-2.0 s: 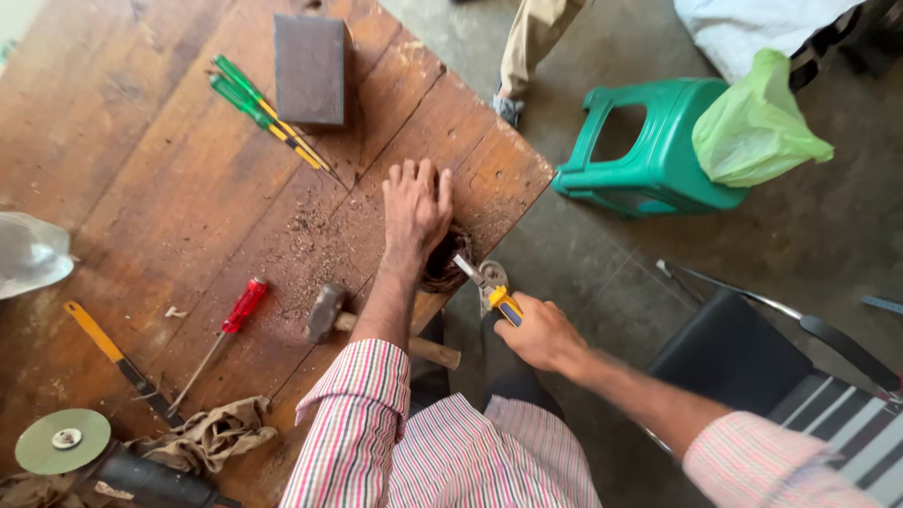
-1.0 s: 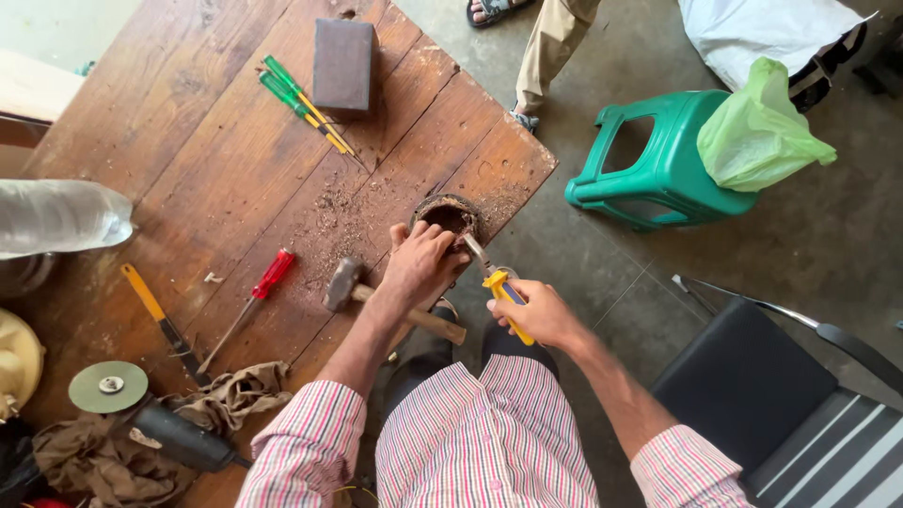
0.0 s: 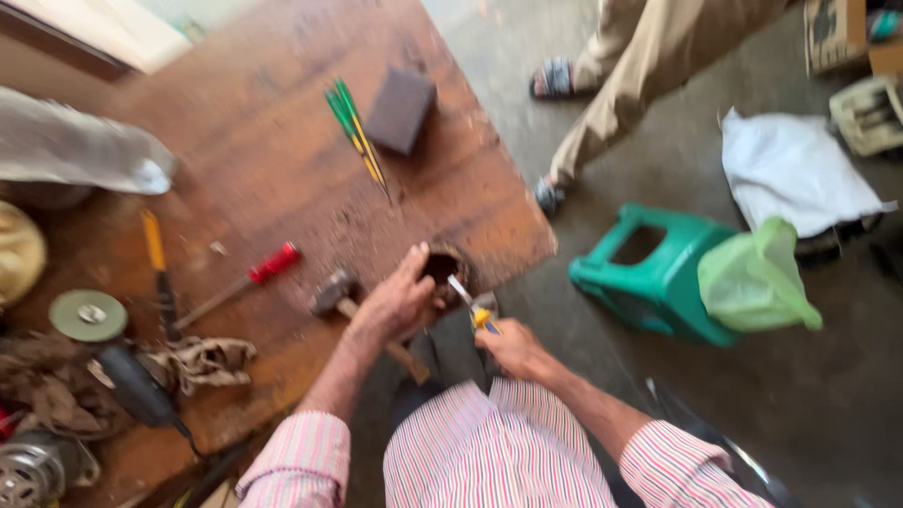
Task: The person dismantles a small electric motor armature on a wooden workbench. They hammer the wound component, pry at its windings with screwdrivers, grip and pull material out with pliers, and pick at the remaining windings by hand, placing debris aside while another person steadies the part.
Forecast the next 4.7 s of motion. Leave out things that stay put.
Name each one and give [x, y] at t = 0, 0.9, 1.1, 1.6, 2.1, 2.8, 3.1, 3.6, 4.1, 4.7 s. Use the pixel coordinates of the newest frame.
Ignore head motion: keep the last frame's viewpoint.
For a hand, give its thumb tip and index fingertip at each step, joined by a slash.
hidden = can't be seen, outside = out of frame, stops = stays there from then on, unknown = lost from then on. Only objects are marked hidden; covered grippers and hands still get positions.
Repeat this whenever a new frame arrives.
yellow-handled pliers: [478, 313] [529, 269] [507, 262] [473, 309] [514, 273] [502, 215] stops
bundle of copper winding wire: hidden [445, 268] [427, 262] [433, 264] [378, 273] [399, 307] [400, 281] [385, 284] [398, 305] [390, 292]
left hand: [434, 294]/[427, 282] [457, 299]/[438, 304] [438, 283]/[415, 285] [425, 297]/[420, 291] [399, 291]/[386, 281] [405, 329]/[399, 320] [367, 286]/[364, 276] [387, 291]/[385, 288] [370, 299]/[367, 288] [393, 298]/[385, 292]
right hand: [475, 330]/[486, 340] [521, 294]/[528, 265] [504, 283]/[509, 256] [464, 325]/[450, 321] [503, 292]/[505, 276] [418, 320]/[414, 304] [403, 276]/[402, 281] [408, 289]/[382, 269] [401, 309]/[418, 317] [405, 301]/[407, 284]

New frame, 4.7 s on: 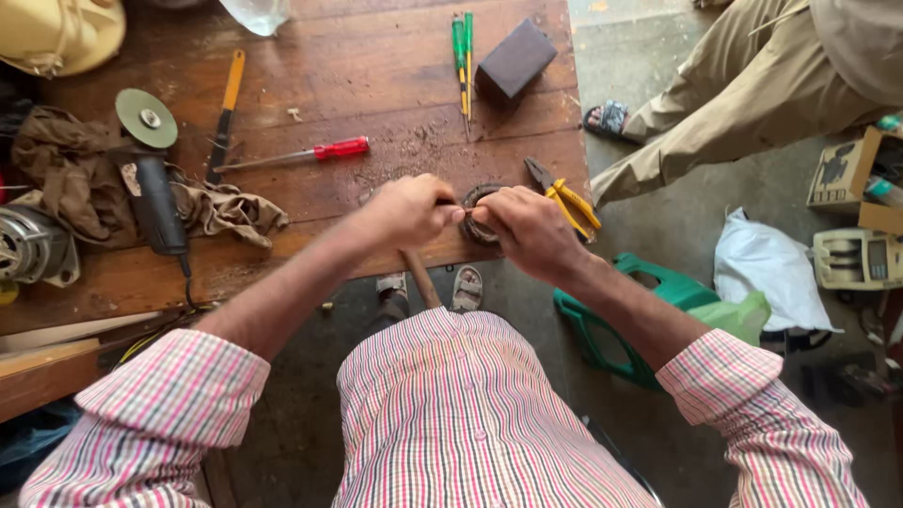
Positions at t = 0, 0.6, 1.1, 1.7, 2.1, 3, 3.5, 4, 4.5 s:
bundle of copper winding wire: [464, 209] [462, 215] [483, 201] [475, 244] [483, 266] [638, 351] [806, 388] hidden hidden
left hand: [463, 215]/[453, 211] [452, 221]/[442, 234] [449, 190]/[459, 179] [462, 237]/[464, 231] [457, 243]/[477, 242] [589, 344]/[621, 312] [423, 325]/[425, 295] [437, 351]/[434, 325] [454, 327]/[443, 300]
right hand: [480, 218]/[484, 206] [475, 217]/[475, 191] [490, 213]/[482, 222] [473, 261]/[491, 253] [484, 279]/[468, 293] [646, 379]/[630, 380] [817, 394]/[808, 408] [701, 419]/[688, 430] [553, 332]/[556, 324]

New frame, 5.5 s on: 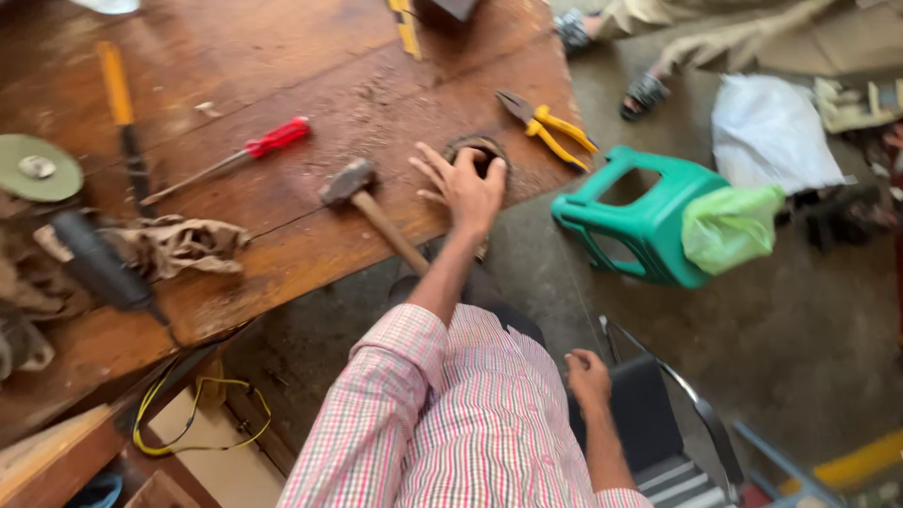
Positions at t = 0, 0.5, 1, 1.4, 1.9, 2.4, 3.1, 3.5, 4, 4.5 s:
red-handled screwdriver: [244, 154] [244, 151] [365, 169] [571, 217] [580, 229] [571, 222] [591, 175] [549, 187] [564, 198] [536, 199]
left hand: [503, 158]/[482, 154] [264, 142]/[256, 122] [347, 178]/[364, 159] [507, 209]/[476, 134] [518, 195]/[463, 121] [519, 197]/[465, 123] stops
right hand: [563, 345]/[569, 341] [556, 266]/[560, 256] [523, 226]/[512, 218] [573, 246]/[581, 222] [591, 259]/[594, 228] [592, 255]/[588, 223] [622, 197]/[605, 170] [586, 207]/[582, 202] [594, 229]/[590, 214] [568, 237]/[562, 214]

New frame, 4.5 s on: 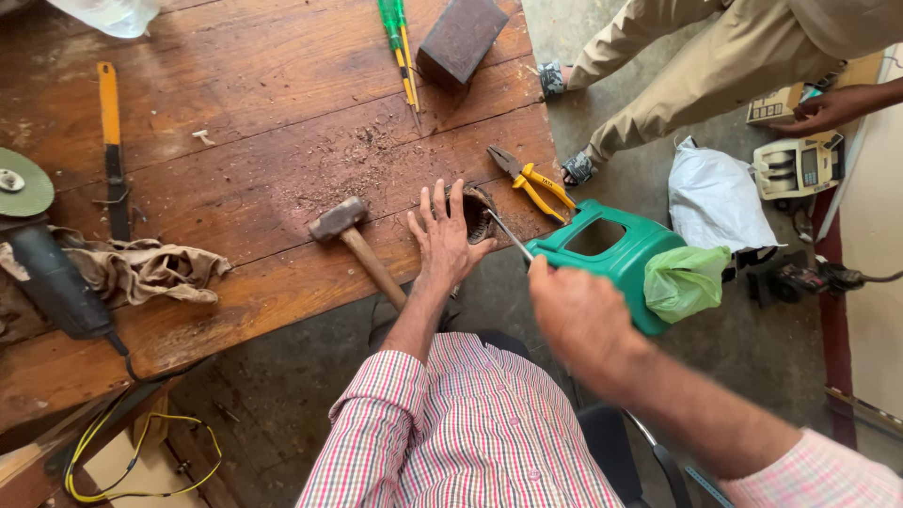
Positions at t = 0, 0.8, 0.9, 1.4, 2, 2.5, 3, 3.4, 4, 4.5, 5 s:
red-handled screwdriver: [522, 251] [542, 220] [558, 198] [570, 244] [537, 267] [538, 273] [497, 286] [474, 265] [499, 284] [588, 327] [526, 252]
ring-shaped motor stator: [470, 214] [471, 219] [471, 220] [460, 222] [443, 222] [434, 218] [439, 221] [437, 222] [450, 213] [452, 200] [453, 204]
left hand: [498, 241]/[460, 174] [496, 244]/[460, 175] [494, 248]/[459, 177] [471, 265]/[463, 185] [455, 266]/[458, 183] [447, 264]/[457, 177] [440, 269]/[456, 183] [437, 268]/[455, 183] [464, 260]/[468, 174] [480, 225]/[472, 212] [479, 220]/[468, 212]
right hand: [551, 290]/[546, 267] [572, 242]/[563, 230] [586, 214]/[562, 193] [604, 266]/[584, 247] [566, 286]/[546, 275] [555, 294]/[549, 278] [496, 288]/[508, 301] [473, 260]/[472, 259] [494, 287]/[512, 304] [569, 329]/[556, 349] [521, 256]/[537, 277]

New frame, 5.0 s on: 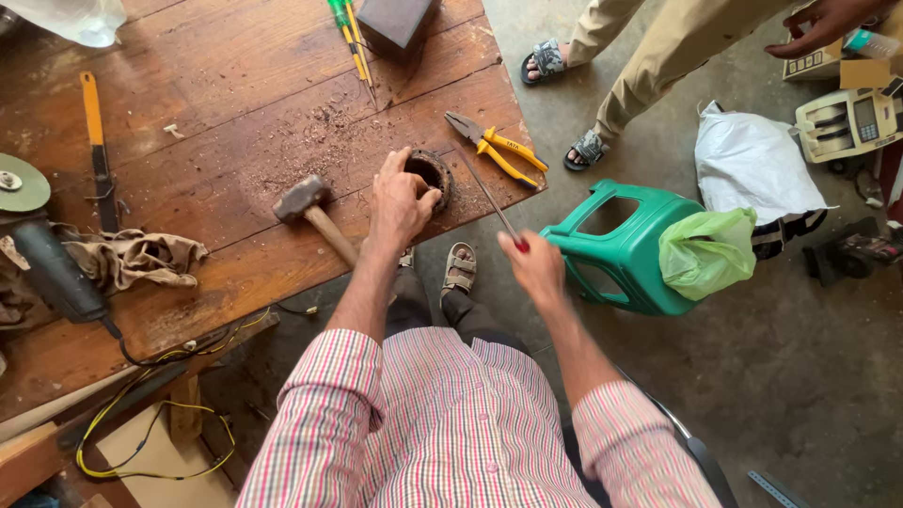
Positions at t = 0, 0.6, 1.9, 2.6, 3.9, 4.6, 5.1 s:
yellow-handled pliers: [491, 145] [486, 142] [477, 221] [472, 233] [445, 242] [486, 148] [490, 154]
red-handled screwdriver: [505, 223] [416, 127] stops
bundle of copper winding wire: hidden hidden hidden hidden hidden [381, 157] [418, 189]
left hand: [444, 190]/[434, 183] [447, 227]/[422, 188] [448, 227]/[419, 168] [438, 219]/[419, 153] [431, 173]/[421, 169] [378, 145]/[379, 147] [417, 161]/[423, 157]
right hand: [492, 224]/[515, 247] [473, 152]/[490, 126] [464, 207]/[463, 227] [462, 251]/[469, 236] [431, 239]/[442, 231] [465, 165]/[484, 138] [435, 198]/[432, 192]

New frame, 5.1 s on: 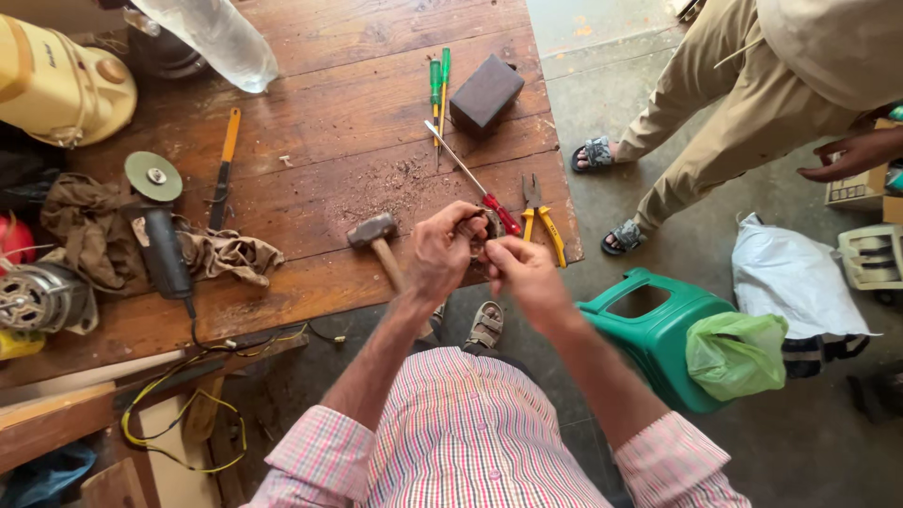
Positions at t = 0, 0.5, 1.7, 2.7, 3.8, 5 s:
bundle of copper winding wire: [477, 243] [506, 264] [504, 330] [759, 389] hidden hidden
left hand: [482, 219]/[486, 218] [506, 237]/[506, 239] [511, 282]/[517, 286] [545, 363]/[539, 342] [515, 399]/[502, 384] [509, 273]/[468, 208]
right hand: [489, 253]/[487, 248] [520, 282]/[525, 272] [494, 356]/[510, 352] [763, 384]/[753, 394] [790, 366]/[803, 356] [527, 355]/[536, 339]

